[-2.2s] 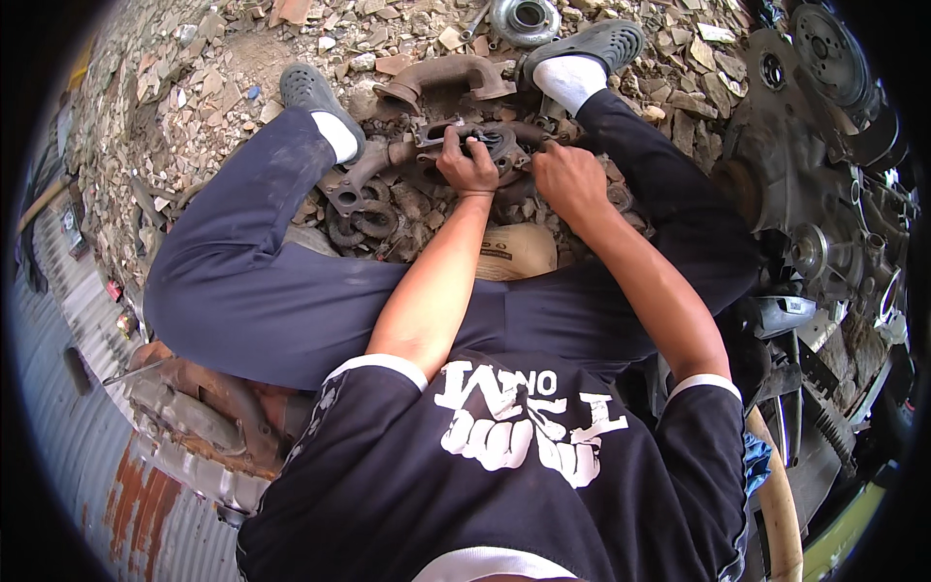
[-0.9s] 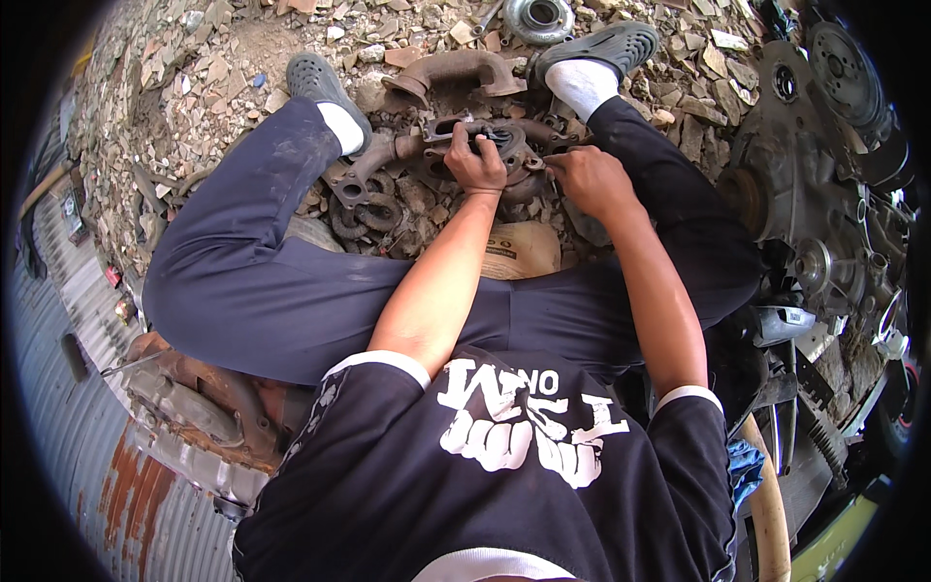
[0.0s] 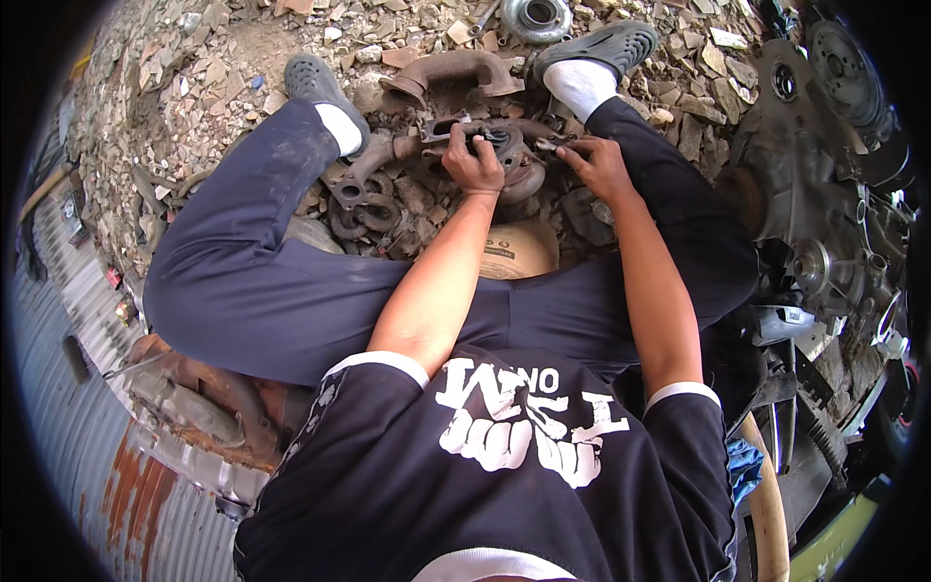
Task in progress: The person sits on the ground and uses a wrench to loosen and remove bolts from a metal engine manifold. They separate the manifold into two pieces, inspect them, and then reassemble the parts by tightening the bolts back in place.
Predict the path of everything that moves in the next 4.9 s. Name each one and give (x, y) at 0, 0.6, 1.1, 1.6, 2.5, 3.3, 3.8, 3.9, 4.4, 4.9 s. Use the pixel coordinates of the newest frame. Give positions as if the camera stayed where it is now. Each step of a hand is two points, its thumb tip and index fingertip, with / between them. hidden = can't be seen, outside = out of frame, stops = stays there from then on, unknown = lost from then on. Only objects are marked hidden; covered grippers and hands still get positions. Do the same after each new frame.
small silver wrench: (557, 148) (548, 159) (539, 164) (557, 153) (539, 161) (539, 161) (542, 166) (544, 163) stops
right hand: (557, 152)/(565, 146) (549, 160)/(569, 157) (550, 163)/(555, 169) (564, 159)/(569, 157) (547, 165)/(555, 169) (549, 161)/(557, 168) (552, 167)/(559, 166) (558, 165)/(564, 170) (562, 167)/(566, 175) (570, 164)/(574, 175)

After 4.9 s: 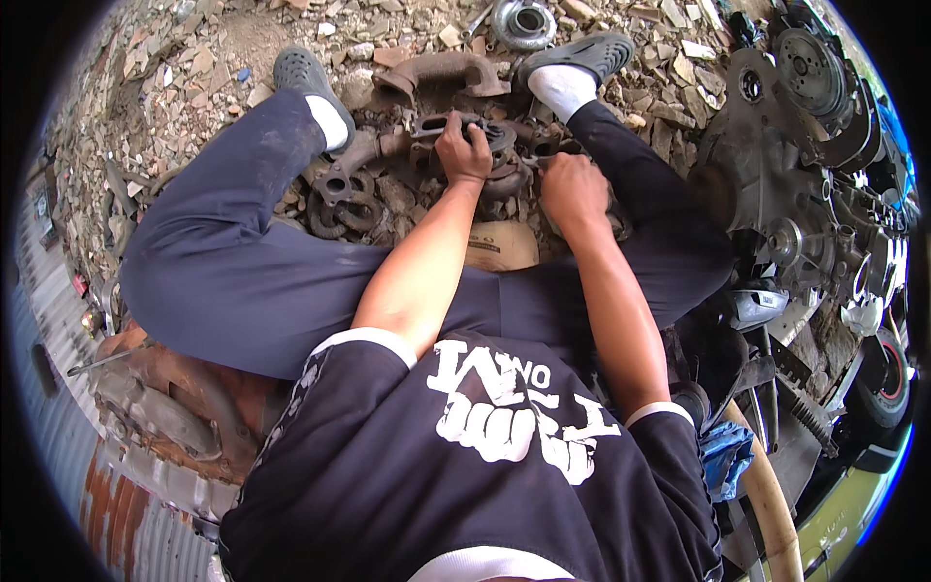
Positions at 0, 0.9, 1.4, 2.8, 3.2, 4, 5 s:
small silver wrench: (534, 163) (545, 147) (551, 143) (514, 180) (526, 173) (517, 180) (525, 141)
left hand: (474, 124)/(469, 122) (473, 121)/(466, 109) (503, 167)/(496, 122) (498, 150)/(479, 107) (498, 152)/(476, 109) (496, 150)/(476, 108) (504, 155)/(484, 110)
right hand: (552, 163)/(555, 175) (544, 155)/(543, 160) (539, 149)/(523, 152) (520, 189)/(539, 176) (526, 181)/(543, 171) (522, 186)/(540, 176) (541, 145)/(541, 142)

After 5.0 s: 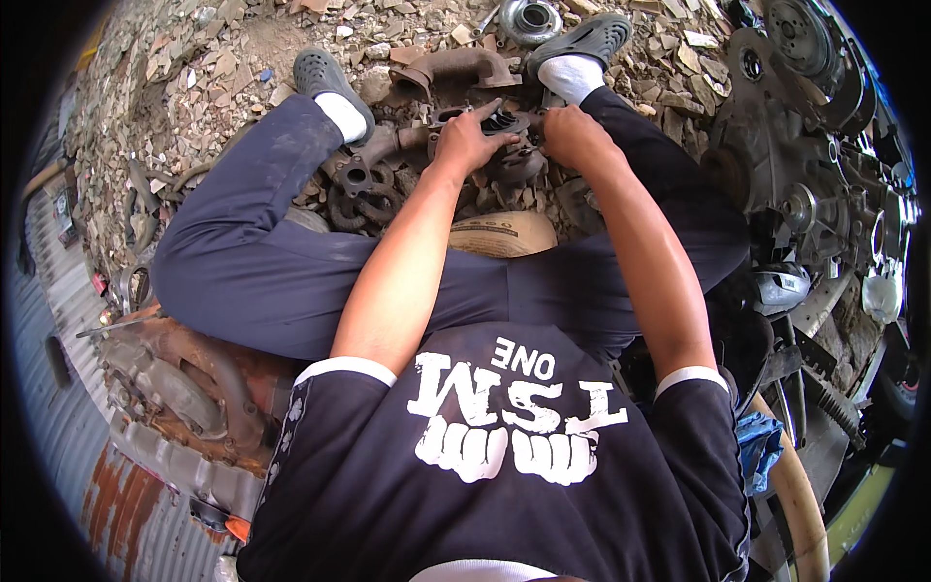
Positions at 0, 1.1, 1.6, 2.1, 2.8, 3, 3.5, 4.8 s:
small silver wrench: (538, 128) (538, 153) (537, 153) (535, 151) (546, 117) (546, 116) (542, 111) (542, 108)
right hand: (554, 130)/(554, 128) (542, 157)/(544, 152) (545, 159)/(544, 152) (542, 149)/(557, 139) (524, 144)/(535, 126) (523, 146)/(534, 129) (526, 145)/(534, 125) (528, 148)/(542, 127)

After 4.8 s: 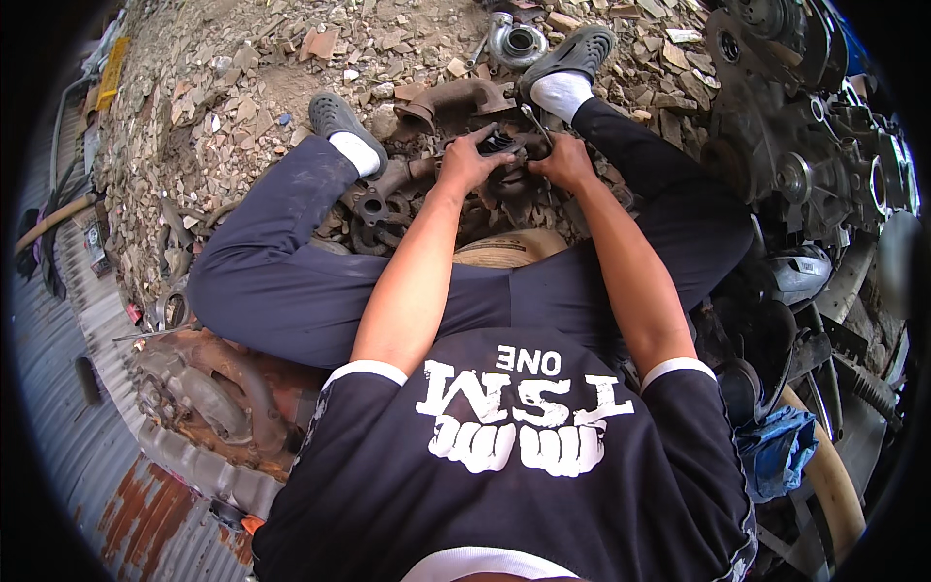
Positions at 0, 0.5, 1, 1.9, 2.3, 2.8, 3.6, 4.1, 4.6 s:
small silver wrench: (538, 127) (544, 127) (538, 171) (549, 175) (541, 175) (538, 182) (544, 186) (535, 187) (532, 190)
left hand: (512, 161)/(492, 125) (514, 162)/(492, 125) (515, 161)/(496, 126) (518, 162)/(499, 126) (520, 162)/(498, 127) (529, 138)/(500, 125) (518, 138)/(504, 132) stops
right hand: (529, 167)/(542, 145) (529, 168)/(538, 146) (549, 180)/(550, 175) (549, 185)/(567, 182) (544, 179)/(537, 179) (537, 181)/(534, 175) (546, 191)/(541, 178) (535, 187)/(543, 185) (535, 190)/(544, 189)

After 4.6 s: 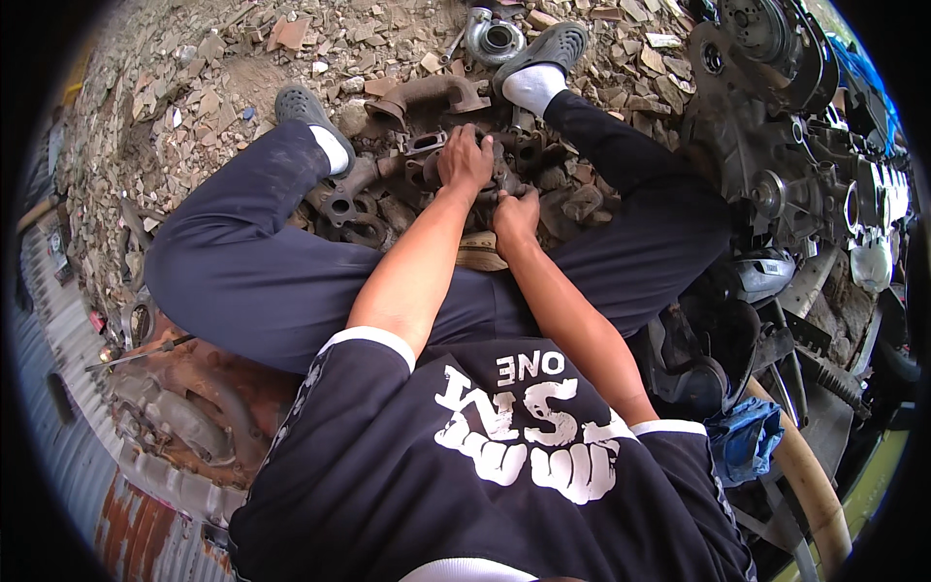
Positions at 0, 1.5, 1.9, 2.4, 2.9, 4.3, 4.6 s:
right hand: (504, 190)/(514, 188) (501, 187)/(507, 204) (507, 183)/(517, 203) (496, 187)/(498, 208) (502, 196)/(499, 193) (509, 191)/(523, 200) (501, 190)/(500, 206)

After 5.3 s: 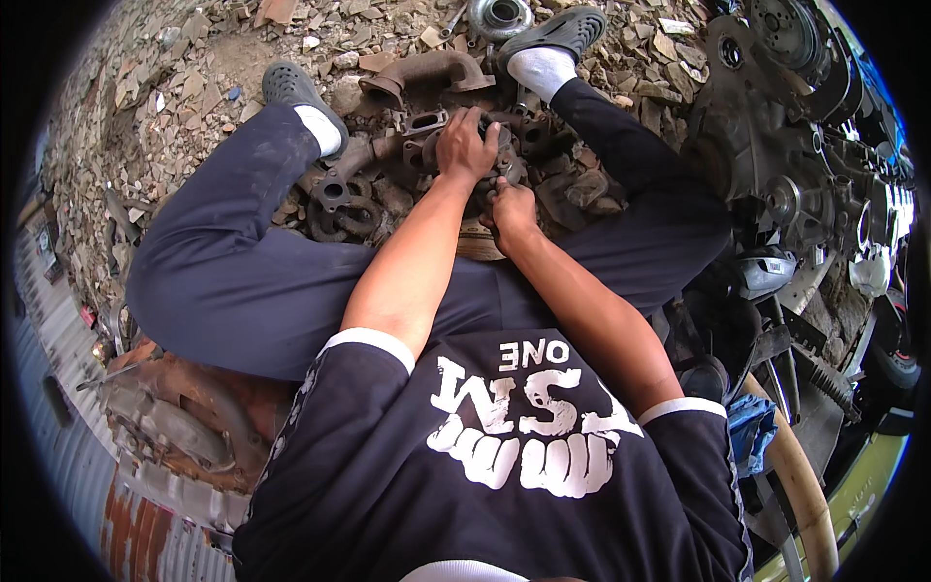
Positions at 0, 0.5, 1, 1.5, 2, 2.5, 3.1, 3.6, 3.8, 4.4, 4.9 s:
small silver wrench: (499, 178) (509, 174) (507, 178) (514, 183) (539, 135) (538, 133) (543, 131) (537, 133) (539, 134) (550, 141) (519, 177)
right hand: (500, 177)/(492, 187) (505, 175)/(503, 181) (511, 180)/(511, 180) (516, 196)/(514, 205) (514, 156)/(530, 146) (508, 159)/(524, 141) (516, 160)/(530, 146) (510, 160)/(527, 144) (509, 159)/(526, 143) (541, 158)/(551, 163) (511, 186)/(521, 199)

